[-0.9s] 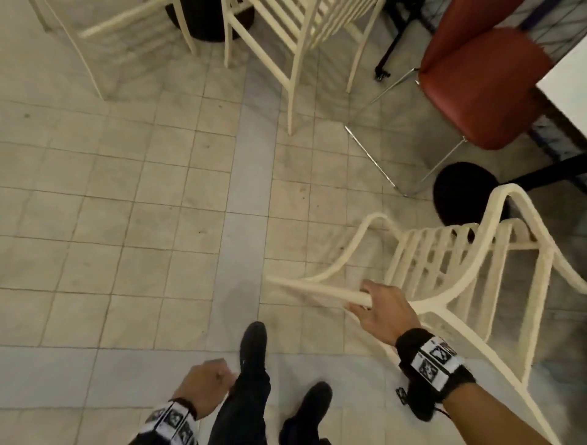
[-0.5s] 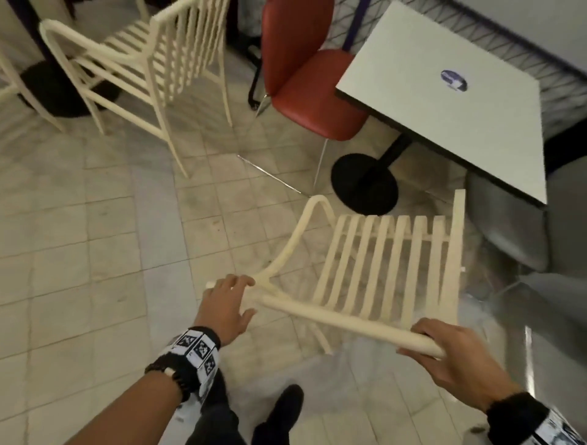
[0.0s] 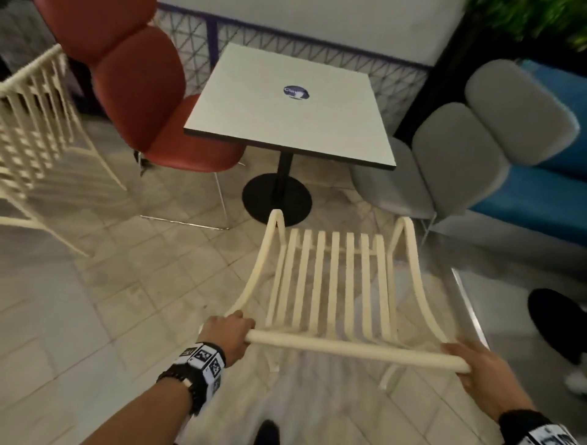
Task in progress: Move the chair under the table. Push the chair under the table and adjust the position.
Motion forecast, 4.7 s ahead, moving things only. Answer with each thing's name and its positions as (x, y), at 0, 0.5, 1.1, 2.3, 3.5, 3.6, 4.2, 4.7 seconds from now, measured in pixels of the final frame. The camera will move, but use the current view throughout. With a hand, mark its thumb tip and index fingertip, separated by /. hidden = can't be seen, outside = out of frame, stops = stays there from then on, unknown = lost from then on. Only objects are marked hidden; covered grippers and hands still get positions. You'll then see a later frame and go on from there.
white slatted armchair: (330, 292) (312, 288) (297, 279) (280, 189) (288, 171) stops
left hand: (248, 338)/(249, 331) (222, 313)/(225, 309) (195, 302)/(172, 300) (204, 203)/(202, 212) (271, 187)/(254, 195) (269, 189)/(251, 197) (268, 189)/(253, 199) (269, 192)/(252, 202)
right hand: (465, 388)/(440, 357) (404, 377)/(394, 370) (393, 333)/(388, 337) (359, 230)/(359, 233) (332, 211)/(334, 209) (330, 212)/(332, 210) (319, 212)/(327, 214) (320, 207)/(328, 212)

